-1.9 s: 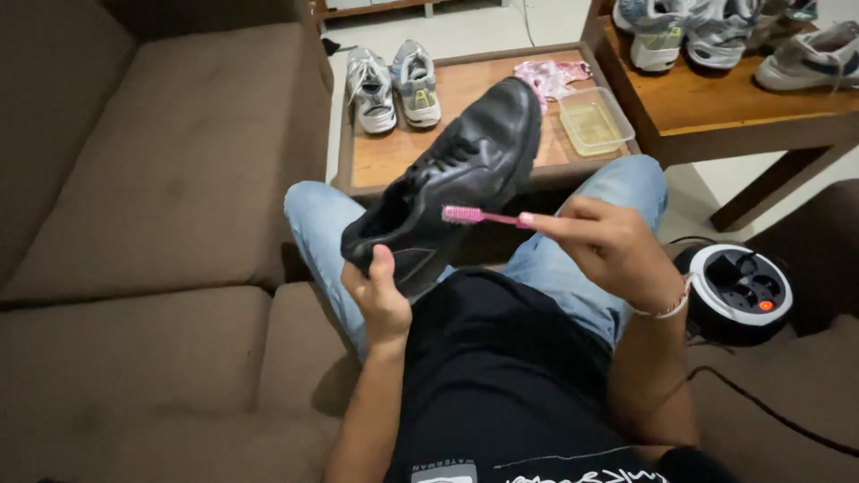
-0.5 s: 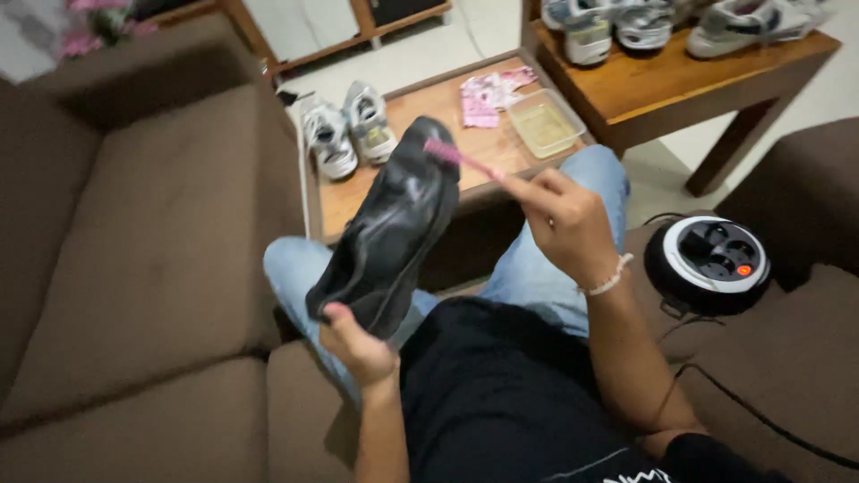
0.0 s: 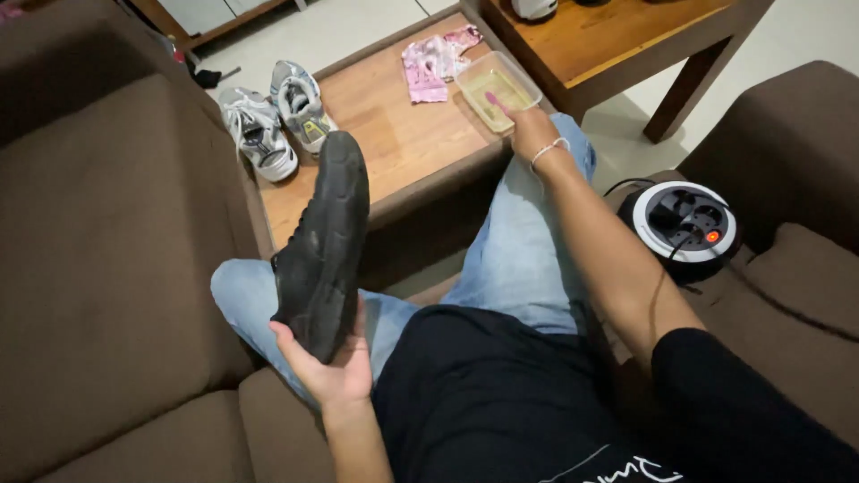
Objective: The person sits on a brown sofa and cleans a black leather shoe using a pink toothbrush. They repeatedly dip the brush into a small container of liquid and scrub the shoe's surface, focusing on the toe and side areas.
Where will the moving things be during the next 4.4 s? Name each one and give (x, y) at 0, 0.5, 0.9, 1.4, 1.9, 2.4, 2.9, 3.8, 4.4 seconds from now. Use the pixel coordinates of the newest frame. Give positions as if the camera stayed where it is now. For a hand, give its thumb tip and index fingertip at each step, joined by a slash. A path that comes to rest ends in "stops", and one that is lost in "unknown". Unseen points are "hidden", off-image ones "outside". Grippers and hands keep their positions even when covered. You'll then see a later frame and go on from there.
black leather shoe: (322, 244) (323, 237) (330, 235) (327, 236) (343, 241) (342, 241) (332, 251) (342, 239) (356, 246)
pink toothbrush: (505, 110) (508, 82) (435, 182) (418, 228) (450, 173) (437, 162) (377, 250) (451, 185) (451, 160)
left hand: (273, 322)/(301, 288) (284, 315)/(304, 280) (273, 306)/(296, 304) (275, 320)/(288, 300) (288, 326)/(297, 311) (295, 331)/(302, 316) (278, 352)/(309, 328) (293, 350)/(301, 303) (298, 352)/(325, 325)
right hand: (521, 131)/(504, 121) (526, 115)/(508, 86) (485, 191)/(461, 180) (469, 219)/(440, 225) (495, 184)/(463, 179) (490, 181)/(464, 172) (436, 250)/(399, 253) (502, 200)/(472, 184) (502, 185)/(476, 162)

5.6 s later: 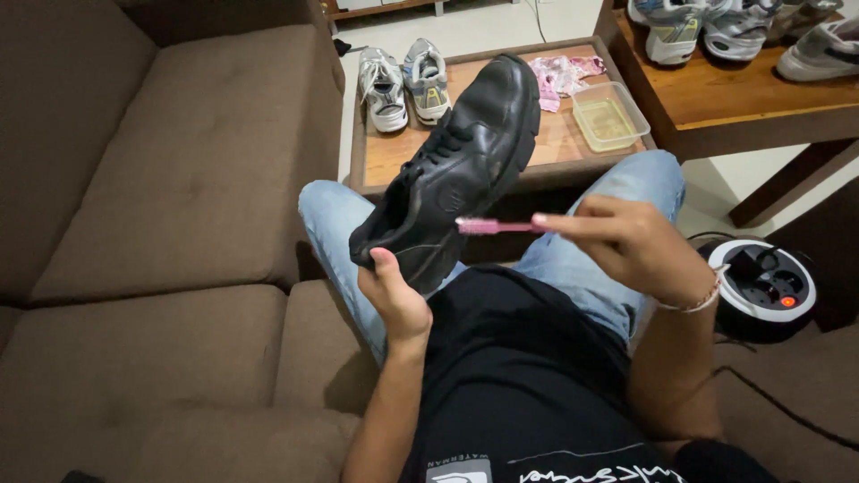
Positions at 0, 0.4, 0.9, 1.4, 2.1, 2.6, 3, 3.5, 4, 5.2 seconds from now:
black leather shoe: (451, 177) (463, 182) (464, 183) (463, 178) (472, 187) (460, 180) (456, 178) (459, 177) (458, 180) (442, 200)
pink toothbrush: (517, 227) (585, 140) (578, 153) (566, 176) (574, 173) (565, 165) (522, 215) (478, 243) (509, 228) (612, 123)
left hand: (373, 251)/(386, 221) (383, 256)/(402, 231) (386, 255)/(400, 224) (382, 257)/(399, 227) (394, 262)/(409, 236) (381, 259)/(397, 229) (369, 247)/(397, 232) (372, 247)/(396, 238) (372, 244)/(401, 235) (374, 245)/(394, 229)
right hand: (568, 236)/(537, 217) (621, 172)/(607, 146) (613, 181)/(599, 156) (601, 203)/(588, 170) (612, 200)/(596, 171) (602, 191)/(590, 161) (569, 219)/(537, 204) (535, 239)/(495, 237) (566, 224)/(526, 224) (622, 143)/(612, 127)

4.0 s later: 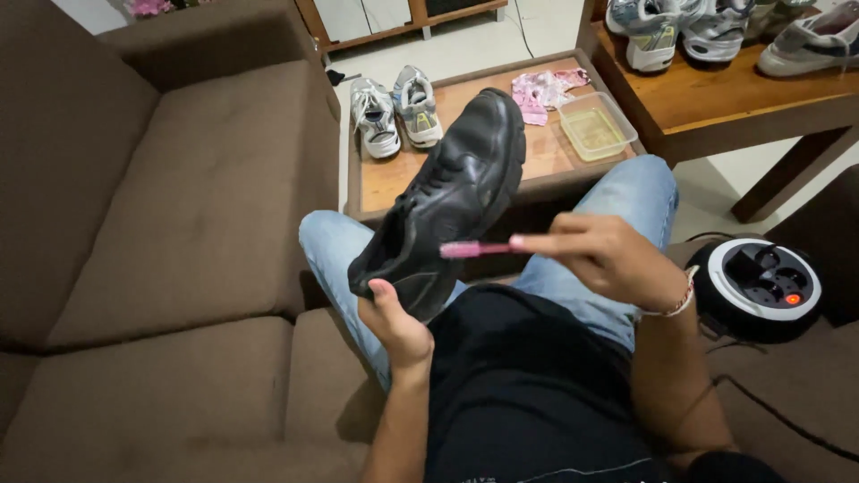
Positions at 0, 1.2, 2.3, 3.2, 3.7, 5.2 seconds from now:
black leather shoe: (443, 204) (433, 221) (434, 194) (443, 201) stops
pink toothbrush: (497, 247) (598, 132) (530, 179) (540, 156) (532, 183) (532, 209)
left hand: (363, 272)/(392, 260) (369, 270)/(389, 252) (356, 256)/(376, 235) (360, 258)/(390, 251) (361, 258)/(389, 246) (371, 273)/(383, 241)
right hand: (552, 239)/(512, 242) (610, 151)/(599, 136) (576, 189)/(546, 174) (582, 179)/(552, 163) (580, 192)/(551, 179) (576, 220)/(550, 203)

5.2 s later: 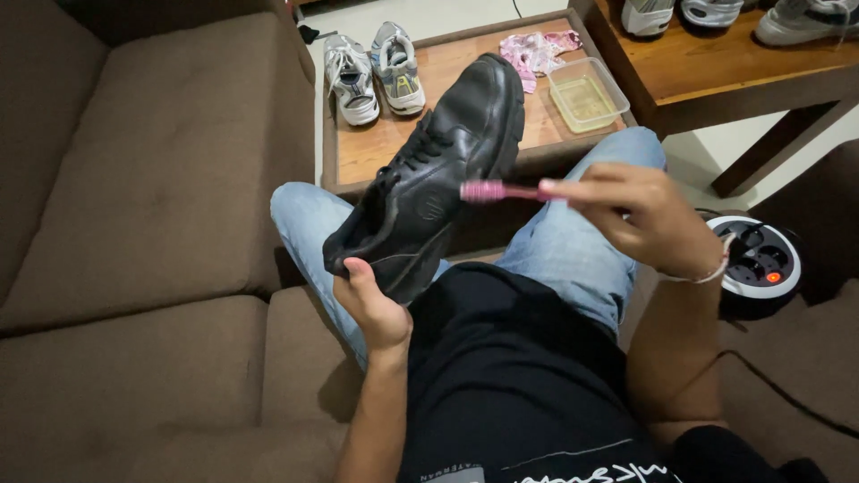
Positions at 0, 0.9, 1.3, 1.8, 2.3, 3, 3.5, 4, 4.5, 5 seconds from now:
pink toothbrush: (523, 192) (536, 184) (600, 96) (590, 116) (602, 85) (521, 182) (554, 116) (552, 152) (536, 204) (538, 191)
left hand: (349, 261)/(362, 224) (358, 261)/(376, 228) (342, 257)/(366, 228) (349, 251)/(368, 227) (351, 251)/(370, 227) (348, 270)/(363, 233) (347, 274)/(377, 251) (354, 276)/(372, 241) (353, 276)/(369, 237) (355, 274)/(382, 269)
right hand: (570, 204)/(543, 186) (582, 201)/(555, 180) (618, 130)/(606, 106) (596, 140)/(591, 121) (615, 121)/(610, 92) (572, 197)/(548, 178) (594, 147)/(579, 122) (598, 172)/(578, 153) (589, 198)/(567, 179) (591, 203)/(566, 184)

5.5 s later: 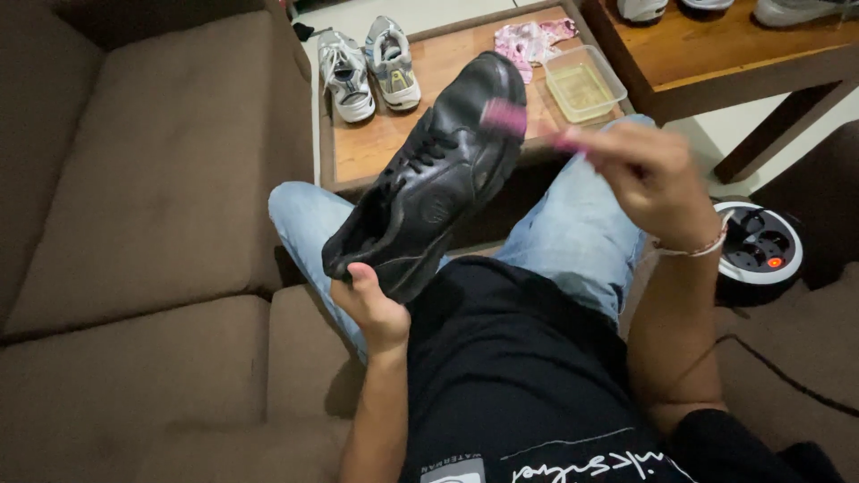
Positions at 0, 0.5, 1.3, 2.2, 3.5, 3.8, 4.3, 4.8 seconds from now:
black leather shoe: (431, 180) (405, 183) (409, 183) (430, 172) (437, 159) (437, 176) (445, 185) (438, 161)
pink toothbrush: (544, 131) (578, 103) (596, 92) (545, 113) (548, 111) (618, 89) (598, 103) (541, 131)
left hand: (352, 266)/(368, 229) (336, 258)/(351, 229) (338, 252)/(350, 222) (350, 259)/(368, 226) (342, 237)/(366, 202) (353, 240)/(376, 213) (367, 241)/(386, 220) (355, 218)/(381, 203)
right hand: (589, 155)/(567, 133) (608, 127)/(588, 118) (608, 113)/(599, 99) (586, 137)/(574, 120) (591, 124)/(575, 115) (631, 114)/(617, 98) (609, 127)/(599, 109) (584, 138)/(558, 123)

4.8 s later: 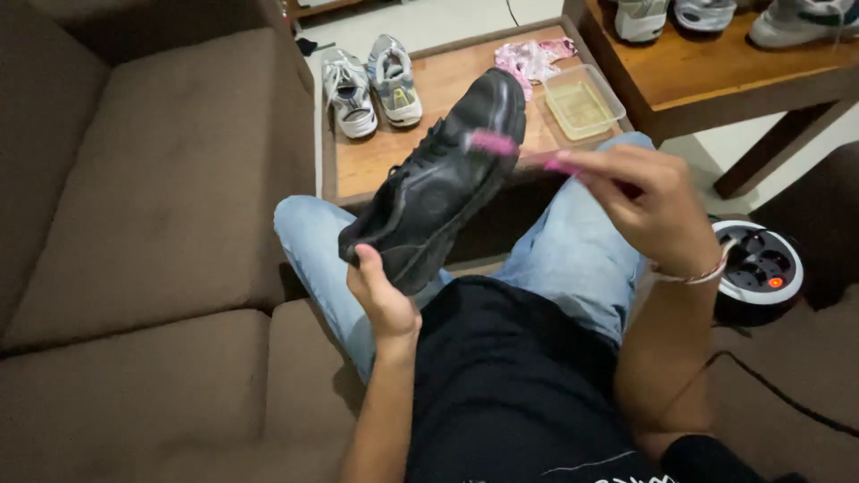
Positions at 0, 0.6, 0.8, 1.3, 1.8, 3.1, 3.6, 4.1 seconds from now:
pink toothbrush: (534, 156) (551, 158) (560, 171) (575, 133) (555, 178) (553, 165) (558, 144) (552, 176)
left hand: (355, 237)/(381, 222) (350, 241)/(380, 229) (361, 257)/(377, 223) (362, 259)/(380, 227) (363, 264)/(380, 230) (367, 266)/(384, 236) (348, 253)/(379, 237) (361, 265)/(379, 234)
right hand: (575, 163)/(551, 149) (591, 174)/(571, 161) (600, 198)/(582, 170) (611, 163)/(598, 140) (596, 198)/(580, 174) (592, 188)/(573, 172) (594, 170)/(574, 148) (597, 196)/(576, 174)

